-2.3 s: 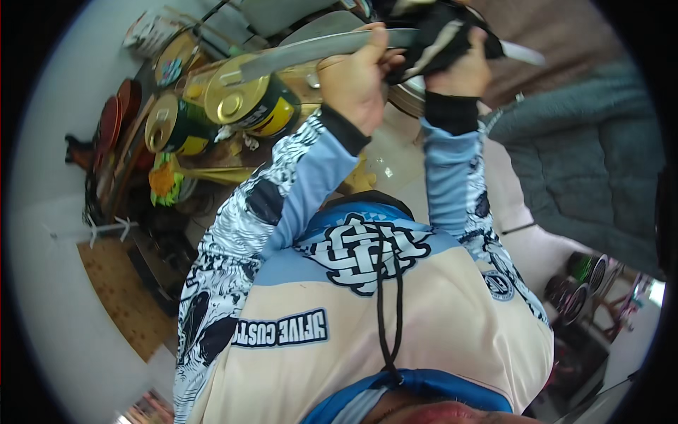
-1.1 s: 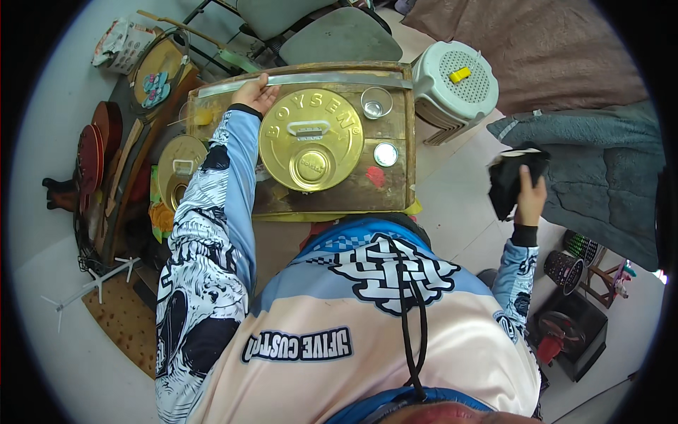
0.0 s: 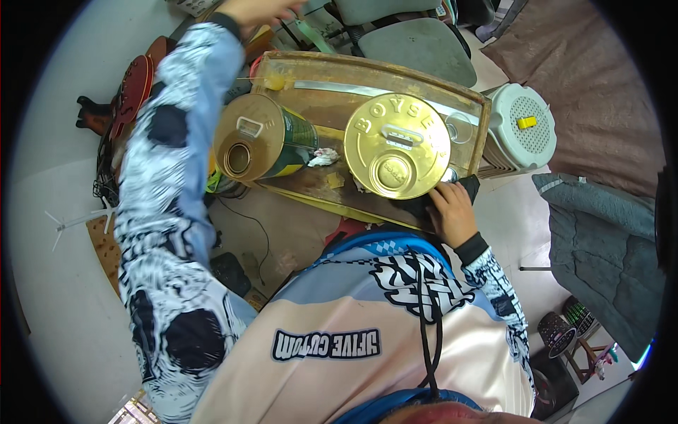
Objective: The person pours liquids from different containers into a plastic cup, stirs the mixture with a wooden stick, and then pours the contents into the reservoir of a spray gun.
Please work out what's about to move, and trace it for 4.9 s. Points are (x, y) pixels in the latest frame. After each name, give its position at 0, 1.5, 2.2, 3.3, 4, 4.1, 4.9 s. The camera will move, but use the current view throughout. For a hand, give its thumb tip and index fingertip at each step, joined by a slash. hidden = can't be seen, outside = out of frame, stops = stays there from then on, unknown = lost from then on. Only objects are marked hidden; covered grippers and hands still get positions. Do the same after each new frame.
black cloth: (450, 198) (439, 200) (437, 194) stops
plastic cup with yellow liquid: (275, 76) (239, 79) (222, 253) (253, 246) (240, 226) (238, 226) (233, 230)
thin wooden stick: (252, 77) hidden (219, 285) (230, 273) (208, 244) (207, 244) (204, 248)
small round metal can lid: (449, 175) hidden (443, 182) (289, 161) (252, 153) (254, 155) (257, 155)
left hand: outside (239, 86)/(233, 72) (245, 283)/(228, 276) (223, 280)/(211, 270) (196, 243)/(189, 234) (195, 243)/(188, 234) (192, 245)/(183, 236)
right hand: (433, 207)/(428, 188) (419, 205)/(426, 183) (449, 225)/(465, 207) (215, 275)/(198, 263) (182, 216)/(178, 203) (181, 215)/(176, 204) (184, 208)/(181, 204)

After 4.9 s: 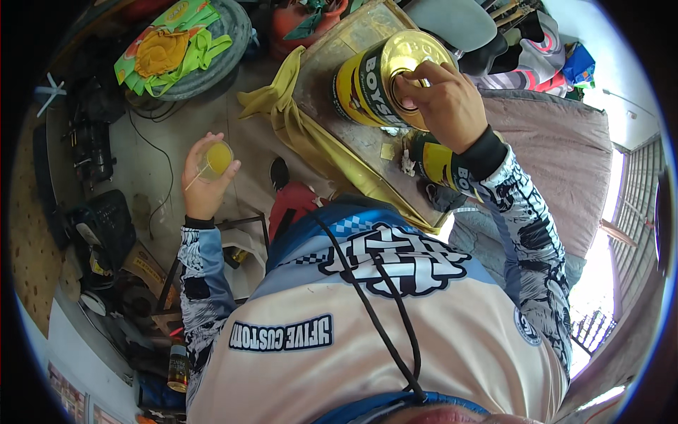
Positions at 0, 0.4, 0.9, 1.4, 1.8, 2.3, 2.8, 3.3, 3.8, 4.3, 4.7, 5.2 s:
plastic cup with yellow liquid: (217, 158) (229, 171) (341, 227) (486, 283) (510, 288) (516, 285) (517, 277) (520, 281) (524, 300) (530, 303) (542, 281) (547, 275)
thin wooden stick: (197, 177) (209, 189) (317, 246) (479, 292) (508, 291) (518, 287) (529, 284) (526, 290) (531, 309) (534, 314) (546, 295) (550, 281)
small round metal can lid: (408, 90) (406, 86) (404, 81) (419, 78) (419, 78) (419, 78) (419, 78) (419, 78) hidden hidden hidden hidden
left hand: (235, 163)/(213, 137) (247, 178)/(226, 148) (357, 236)/(348, 204) (484, 287)/(494, 273) (507, 295)/(515, 280) (511, 294)/(521, 282) (512, 287)/(523, 273) (515, 291)/(523, 280) (520, 307)/(527, 299) (526, 309)/(533, 303) (539, 288)/(545, 283) (544, 281)/(550, 276)
right hand: (409, 97)/(399, 85) (430, 99)/(415, 86) (491, 149)/(484, 137) (510, 281)/(513, 278) (521, 301)/(525, 299) (517, 298)/(522, 296) (527, 288)/(528, 287) (526, 291)/(527, 290) (532, 313)/(531, 311) (539, 322)/(538, 320) (551, 304)/(550, 302) (551, 285)/(551, 284)

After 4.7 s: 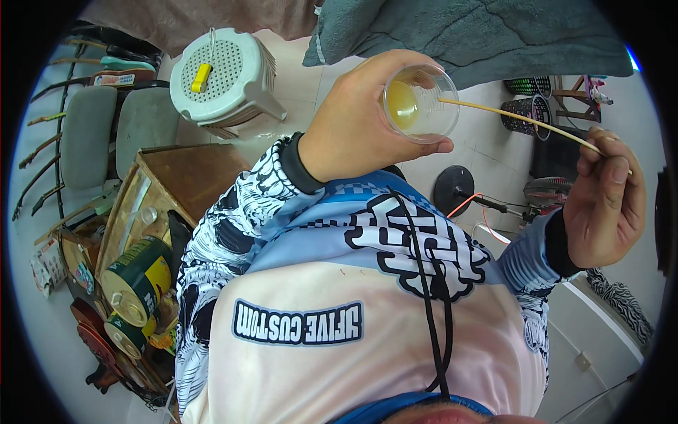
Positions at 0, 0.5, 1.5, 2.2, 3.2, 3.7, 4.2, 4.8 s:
plastic cup with yellow liquid: (416, 104) (294, 166) (61, 321) hidden hidden hidden hidden (29, 275)
thin wooden stick: (535, 121) (324, 189) (60, 319) hidden hidden hidden hidden (27, 276)
clear plastic cup: (144, 216) (144, 216) (112, 129) (68, 128) (72, 162) (69, 161) (71, 161) (94, 99)
left hand: (444, 152)/(446, 76) (327, 217)/(312, 125) (67, 327)/(55, 312) unknown
right hand: (621, 173)/(609, 138) (369, 204)/(374, 172) (51, 250)/(42, 226) unknown

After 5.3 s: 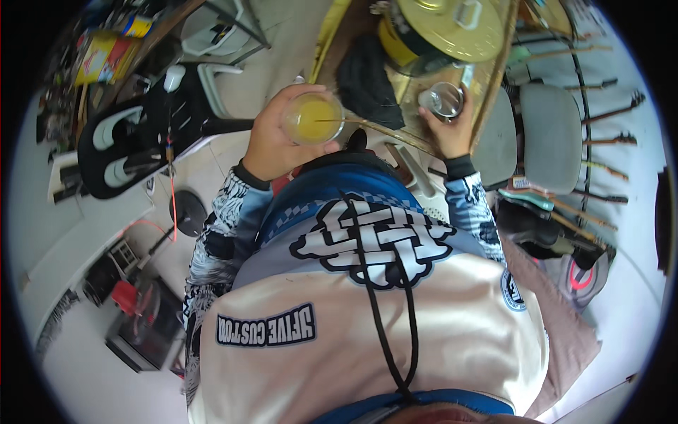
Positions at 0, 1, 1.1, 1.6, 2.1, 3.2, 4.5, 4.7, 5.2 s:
plastic cup with yellow liquid: (314, 119) (157, 317) (153, 313) stops
thin wooden stick: (344, 120) (151, 327) stops
left hand: (338, 144)/(324, 83) (169, 325)/(152, 314) (165, 322)/(147, 310) stops
right hand: (427, 106)/(463, 84) (155, 330)/(153, 328) (150, 327)/(148, 324) (151, 326)/(150, 323) (147, 322)/(147, 320) (151, 325)/(150, 323) stops

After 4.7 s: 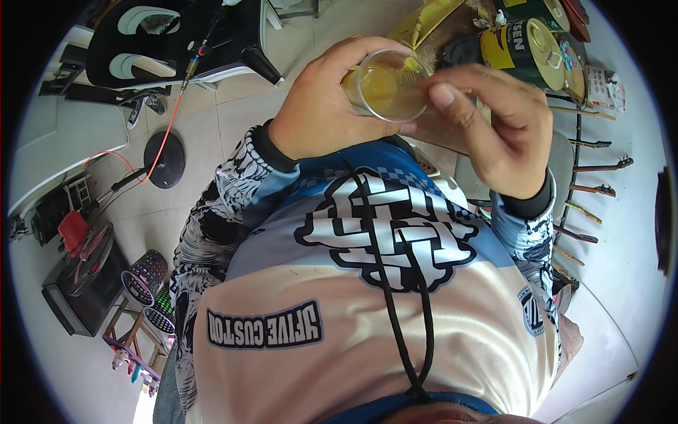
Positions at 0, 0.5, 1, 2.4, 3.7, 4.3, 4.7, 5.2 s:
plastic cup with yellow liquid: (388, 85) (392, 89) (379, 82) (356, 95) (385, 82) (386, 88) (389, 90) (397, 90)
thin wooden stick: (424, 87) (427, 82) (435, 71) (471, 81) (495, 77) (499, 86) (494, 89) (437, 90)
left hand: (398, 127)/(403, 54) (402, 130)/(406, 58) (391, 123)/(390, 49) (367, 136)/(368, 59) (395, 125)/(399, 48) (396, 129)/(399, 56) (397, 130)/(402, 58) (407, 130)/(411, 58)
right hand: (438, 86)/(433, 77) (442, 92)/(438, 84) (485, 64)/(468, 56) (609, 125)/(579, 79) (607, 109)/(580, 75) (609, 121)/(582, 83) (602, 121)/(578, 88) (455, 90)/(451, 84)

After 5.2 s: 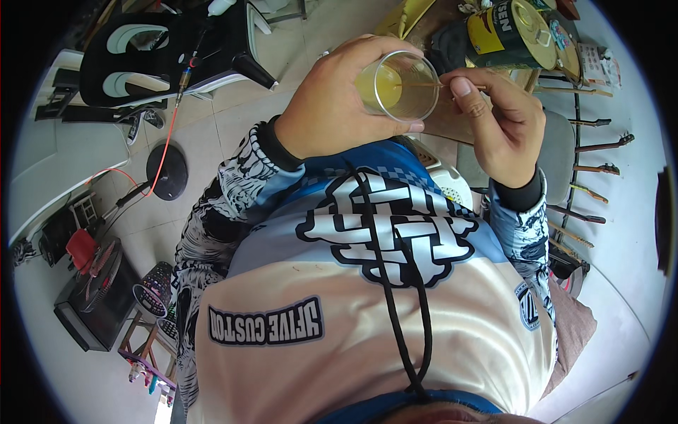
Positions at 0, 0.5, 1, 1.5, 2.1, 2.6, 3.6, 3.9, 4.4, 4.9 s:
plastic cup with yellow liquid: (400, 85) (399, 86) (391, 93) (396, 87) (405, 85) (405, 93) (408, 92) (435, 87) (579, 90) (593, 83)
thin wooden stick: (440, 85) (495, 77) (495, 87) (505, 87) (440, 87) (515, 85) (523, 93) (519, 95) (584, 96) (597, 95)
clear plastic cup: (489, 91) (489, 91) (489, 91) (489, 91) (489, 91) (489, 91) (489, 91) (489, 91) (489, 91) (586, 91)
left hand: (410, 124)/(414, 53) (408, 126)/(414, 56) (400, 131)/(405, 61) (404, 128)/(411, 55) (412, 122)/(418, 54) (411, 133)/(420, 63) (415, 133)/(424, 62) (439, 126)/(452, 57) (582, 113)/(582, 79) (593, 93)/(594, 80)
right hand: (458, 84)/(453, 79) (597, 102)/(573, 72) (601, 114)/(577, 81) (609, 116)/(585, 84) (463, 81)/(453, 78) (615, 122)/(596, 85) (625, 134)/(606, 99) (576, 107)/(557, 88) (582, 121)/(588, 119) (583, 89)/(587, 88)

